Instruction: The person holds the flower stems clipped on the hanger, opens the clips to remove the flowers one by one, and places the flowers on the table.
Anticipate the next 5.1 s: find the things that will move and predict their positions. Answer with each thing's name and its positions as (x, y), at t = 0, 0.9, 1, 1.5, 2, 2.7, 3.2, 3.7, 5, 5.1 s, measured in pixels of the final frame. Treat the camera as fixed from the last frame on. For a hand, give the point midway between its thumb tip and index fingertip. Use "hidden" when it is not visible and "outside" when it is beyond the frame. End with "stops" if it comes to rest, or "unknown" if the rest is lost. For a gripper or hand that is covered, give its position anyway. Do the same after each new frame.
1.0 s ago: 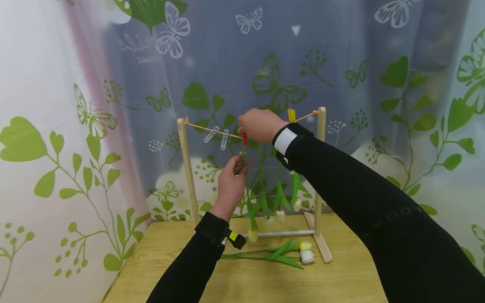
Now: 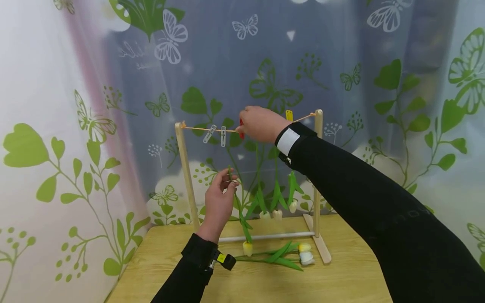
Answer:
yellow tulip: (240, 212) (243, 211) (243, 210) (250, 210) (252, 212) (258, 212) (263, 204) (269, 196) (269, 199) (268, 200)
left hand: (235, 175) (236, 172) (236, 172) (237, 170) (238, 172) (237, 175) (231, 181) (234, 192) (235, 201) (235, 202)
right hand: (241, 132) (240, 163) (243, 170) (246, 207) (252, 216) (261, 216) (267, 206) (274, 197) stops

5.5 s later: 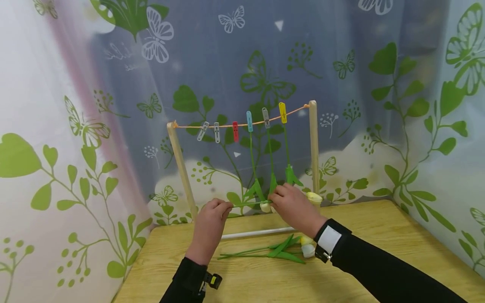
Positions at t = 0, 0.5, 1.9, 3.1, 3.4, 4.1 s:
yellow tulip: (265, 202) (265, 204) (266, 212) (269, 217) (271, 219) (272, 221)
left hand: (233, 205) (233, 208) (234, 215) (237, 220) (240, 222) (241, 225)
right hand: (269, 200) (268, 203) (268, 210) (271, 214) (273, 216) (274, 219)

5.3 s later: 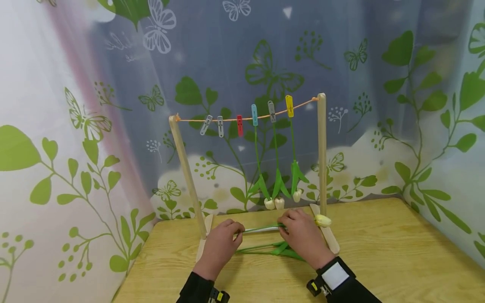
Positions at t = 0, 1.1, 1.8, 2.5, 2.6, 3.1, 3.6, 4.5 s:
yellow tulip: (275, 227) (274, 237) (275, 245) stops
left hand: (244, 228) (245, 236) (245, 243) (245, 247) (245, 248) (244, 248) (254, 237) (253, 225)
right hand: (276, 223) (277, 233) (278, 240) (278, 243) (278, 244) (277, 244) (268, 232) (269, 226)

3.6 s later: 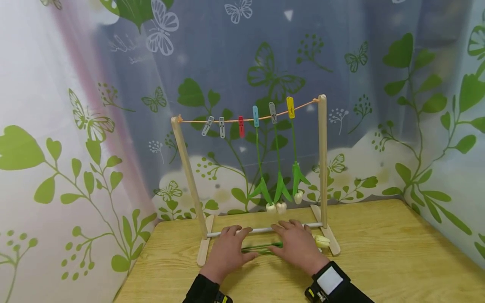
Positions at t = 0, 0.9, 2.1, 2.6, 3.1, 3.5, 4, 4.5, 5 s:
cream white tulip: (261, 171) (261, 171) (261, 171) (261, 171) (262, 171) (263, 173) (263, 175) (266, 180) (266, 183)
left hand: (255, 237) (254, 226) (259, 160) (258, 139) (260, 135) (259, 135) (260, 138) (259, 142) (259, 143)
right hand: (269, 233) (270, 227) (272, 219) (271, 221) (270, 223) (269, 225) (274, 218) (275, 174) (262, 133)

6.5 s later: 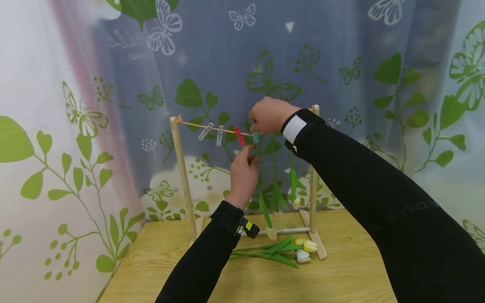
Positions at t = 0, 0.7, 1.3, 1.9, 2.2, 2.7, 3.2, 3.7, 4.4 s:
left hand: (257, 151) (257, 152) (256, 155) (254, 156) (255, 155) (253, 155) (249, 154) stops
right hand: (253, 132) (253, 130) (255, 128) (255, 129) (254, 127) (253, 130) (253, 144) (258, 172) (256, 201)

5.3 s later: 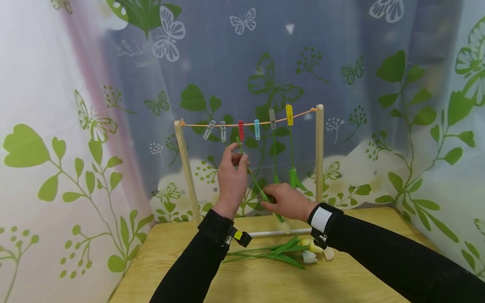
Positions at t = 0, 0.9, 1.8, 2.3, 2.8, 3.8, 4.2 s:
cream white tulip: (261, 190) (265, 183) (269, 182) (268, 181) (267, 184) (269, 193) (270, 198)
left hand: (243, 150) (229, 164) (232, 184) (232, 185) (234, 186) (235, 198) (237, 203)
right hand: (264, 202) (276, 189) (279, 181) (275, 178) (274, 180) (276, 190) (277, 194)

